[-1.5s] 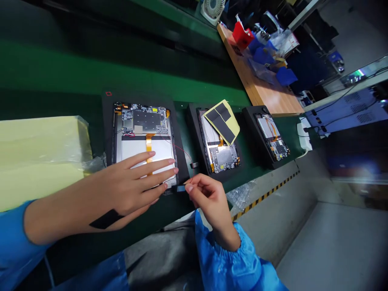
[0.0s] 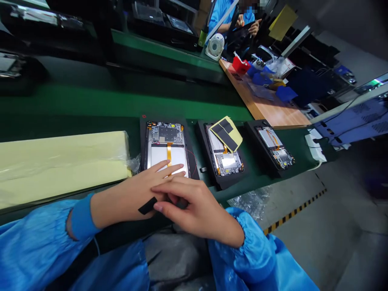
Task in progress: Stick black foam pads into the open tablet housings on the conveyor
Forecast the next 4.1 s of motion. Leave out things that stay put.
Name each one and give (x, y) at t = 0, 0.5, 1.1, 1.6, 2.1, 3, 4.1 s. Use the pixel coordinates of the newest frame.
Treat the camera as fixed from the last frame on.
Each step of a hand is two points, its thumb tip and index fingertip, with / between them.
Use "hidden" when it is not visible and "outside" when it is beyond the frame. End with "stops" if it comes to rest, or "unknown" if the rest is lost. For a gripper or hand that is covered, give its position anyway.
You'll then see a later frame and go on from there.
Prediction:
narrow black foam strip: (147, 204) (148, 212) (149, 215) (152, 219) (173, 199) (194, 179) hidden
left hand: (170, 201)/(177, 197) (163, 201)/(183, 190) (170, 205)/(180, 194) (175, 204)/(180, 198) (173, 211)/(183, 189) unknown
right hand: (154, 206)/(148, 196) (158, 212)/(152, 211) (160, 211)/(156, 222) (161, 210)/(163, 219) (161, 248)/(161, 257) (193, 191)/(199, 183) (199, 177)/(197, 183)

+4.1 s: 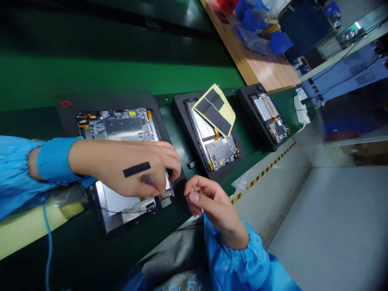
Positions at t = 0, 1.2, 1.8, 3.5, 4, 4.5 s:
right hand: (186, 195)/(185, 197) (170, 196)/(172, 195) (171, 202)/(168, 203) (174, 195)/(172, 198) (171, 193)/(177, 181) (182, 214)/(171, 201)

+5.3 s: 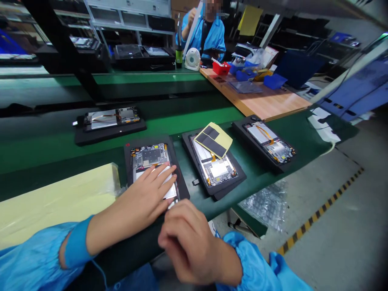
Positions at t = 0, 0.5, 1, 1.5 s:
left hand: (163, 193)/(174, 177) (177, 174)/(172, 180) (173, 168)/(168, 171) (174, 172)/(170, 177)
right hand: (163, 242)/(162, 247) (196, 182)/(194, 184) (181, 178)/(181, 179) (181, 192)/(180, 193)

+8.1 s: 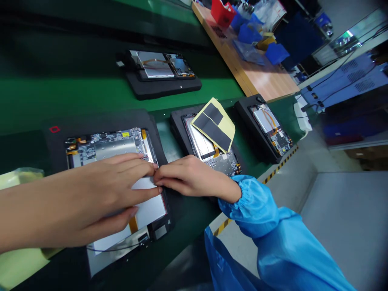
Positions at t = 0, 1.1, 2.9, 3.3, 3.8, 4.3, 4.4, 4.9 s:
yellow backing sheet with black foam pads: (213, 124) (213, 124) (213, 124) (230, 129) (238, 123) (179, 165) (166, 173) (152, 178)
black rectangular foam pad: hidden hidden hidden hidden hidden (171, 180) (159, 189) (152, 211)
right hand: (158, 182)/(157, 188) (173, 214)/(169, 190) (193, 16)/(193, 32) (236, 134)/(234, 114) (228, 131)/(220, 125) (199, 227)/(174, 212) (193, 258)/(171, 225) (137, 219)/(127, 212)

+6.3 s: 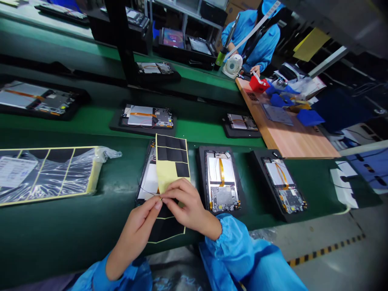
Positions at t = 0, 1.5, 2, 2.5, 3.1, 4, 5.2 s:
yellow backing sheet with black foam pads: (170, 182) (174, 189) (177, 189) (173, 188) (178, 181) (176, 183) (172, 182)
black rectangular foam pad: (164, 209) (168, 208) (173, 206) (170, 207) (174, 205) (181, 210) (190, 197)
left hand: (163, 202)/(169, 201) (167, 193)/(161, 193) (170, 195)/(165, 191) (169, 192)/(164, 190) (170, 192)/(167, 192) (171, 206)/(167, 205) (157, 188)/(152, 181)
right hand: (165, 198)/(160, 198) (172, 203)/(165, 200) (177, 199)/(172, 197) (174, 202)/(166, 200) (175, 194)/(171, 196) (176, 204)/(174, 210) (197, 195)/(192, 195)

